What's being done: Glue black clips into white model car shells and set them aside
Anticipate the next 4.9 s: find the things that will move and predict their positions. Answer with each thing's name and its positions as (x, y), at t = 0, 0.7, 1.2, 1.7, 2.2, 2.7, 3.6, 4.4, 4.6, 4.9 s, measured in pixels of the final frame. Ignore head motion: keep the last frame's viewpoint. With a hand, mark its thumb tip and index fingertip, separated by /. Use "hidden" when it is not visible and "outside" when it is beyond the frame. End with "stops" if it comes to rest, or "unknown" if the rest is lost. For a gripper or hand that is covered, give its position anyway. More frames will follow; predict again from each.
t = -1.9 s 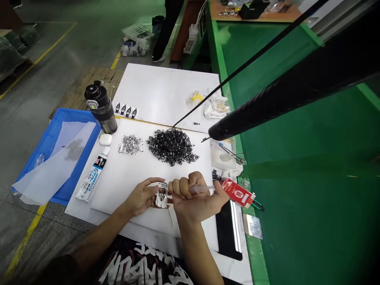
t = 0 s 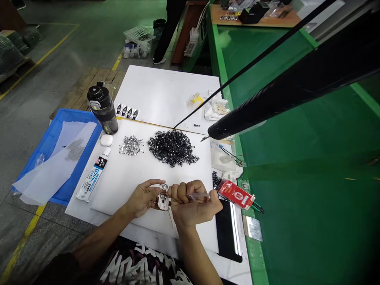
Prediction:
clear glue syringe: (195, 196) (228, 216) (200, 196) (195, 194) (196, 195) (198, 198) (216, 201) stops
small black clip: hidden hidden hidden hidden hidden hidden (161, 159) (164, 190) stops
right hand: (214, 185)/(189, 196) (251, 208)/(210, 201) (219, 186)/(198, 199) (207, 181)/(192, 195) (207, 182)/(192, 196) (222, 188)/(198, 202) (164, 160)/(161, 161) (170, 197)/(164, 188) (167, 196)/(161, 187) (165, 198)/(158, 188)

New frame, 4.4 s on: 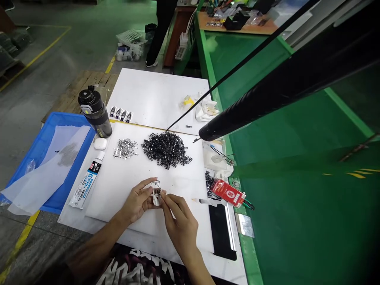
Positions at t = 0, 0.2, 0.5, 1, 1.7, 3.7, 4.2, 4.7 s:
white model car shell: (157, 194) (157, 194) (157, 193) (164, 203) (172, 232) hidden hidden hidden
white model car shell: (129, 117) (129, 117) (129, 117) (129, 117) (129, 117) (141, 117) (136, 201) (150, 203)
small black clip: (158, 192) (158, 192) (156, 193) (163, 200) (173, 230) hidden hidden hidden
tiny silver part: hidden hidden hidden hidden hidden hidden (136, 157) (161, 187)
left hand: (154, 187)/(157, 179) (154, 188)/(157, 180) (154, 187)/(157, 180) (159, 199)/(156, 192) (164, 246)/(170, 233) (143, 117)/(144, 113) (126, 194)/(128, 193) (150, 187)/(150, 188)
right hand: (164, 200)/(158, 191) (161, 199)/(155, 190) (160, 201)/(153, 191) (164, 203)/(164, 196) (181, 230)/(183, 224) (145, 167)/(139, 167) (141, 154)/(137, 159) (161, 191)/(164, 188)

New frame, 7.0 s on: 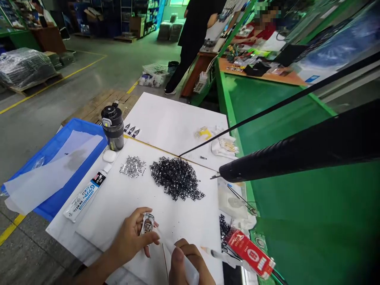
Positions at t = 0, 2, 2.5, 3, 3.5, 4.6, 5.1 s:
small white squeeze bottle: (183, 263) hidden (177, 214) stops
thin metal pick tool: (240, 199) (240, 199) (240, 199) (243, 198) (171, 232) (174, 227) (221, 217)
left hand: (160, 232)/(152, 211) (156, 223)/(152, 211) (151, 220)/(151, 213) (152, 224)/(153, 216) stops

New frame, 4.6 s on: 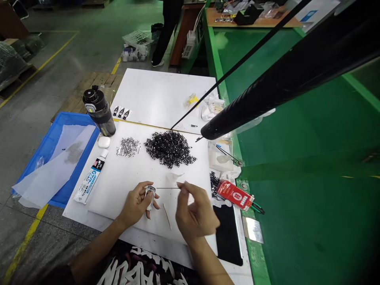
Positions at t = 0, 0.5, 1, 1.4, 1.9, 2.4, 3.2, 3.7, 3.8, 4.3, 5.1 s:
white model car shell: (150, 196) (150, 197) (155, 203) (157, 201) stops
clear glue syringe: (217, 203) (217, 203) (217, 203) (214, 199) (218, 206) (189, 201) (187, 201) (188, 203) (188, 204) (220, 223) (190, 198)
thin metal pick tool: (168, 188) (208, 172) (241, 160) (228, 155) stops
left hand: (155, 191)/(154, 184) (154, 191)/(155, 185) (153, 193)/(160, 185) (155, 193)/(160, 186) (154, 190)/(161, 184) stops

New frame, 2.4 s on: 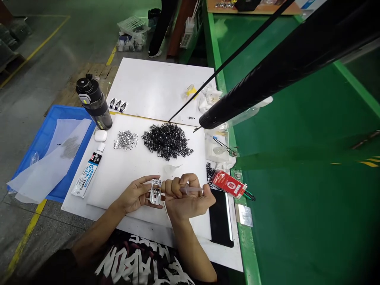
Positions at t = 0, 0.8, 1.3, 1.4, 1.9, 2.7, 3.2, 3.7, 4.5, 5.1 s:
clear glue syringe: (188, 190) (187, 191) (188, 193) (188, 193) (220, 211) (188, 187) (187, 189) (186, 189) (215, 176) (215, 176)
right hand: (204, 179)/(182, 186) (203, 182)/(182, 192) (204, 183)/(182, 193) (203, 184)/(181, 194) (239, 206)/(207, 197) (202, 177)/(183, 188) (201, 179)/(180, 190) (199, 177)/(178, 189) (181, 159)/(178, 157) (176, 161)/(178, 159)

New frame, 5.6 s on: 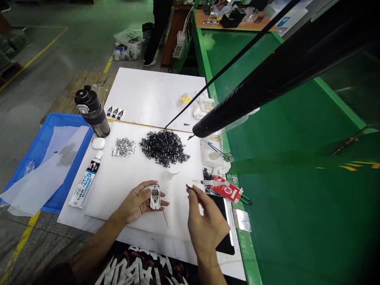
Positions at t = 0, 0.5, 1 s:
small black clip: (189, 188) (156, 194) (154, 194)
right hand: (190, 192)/(190, 187) (159, 203)/(155, 193) (159, 209)/(158, 194)

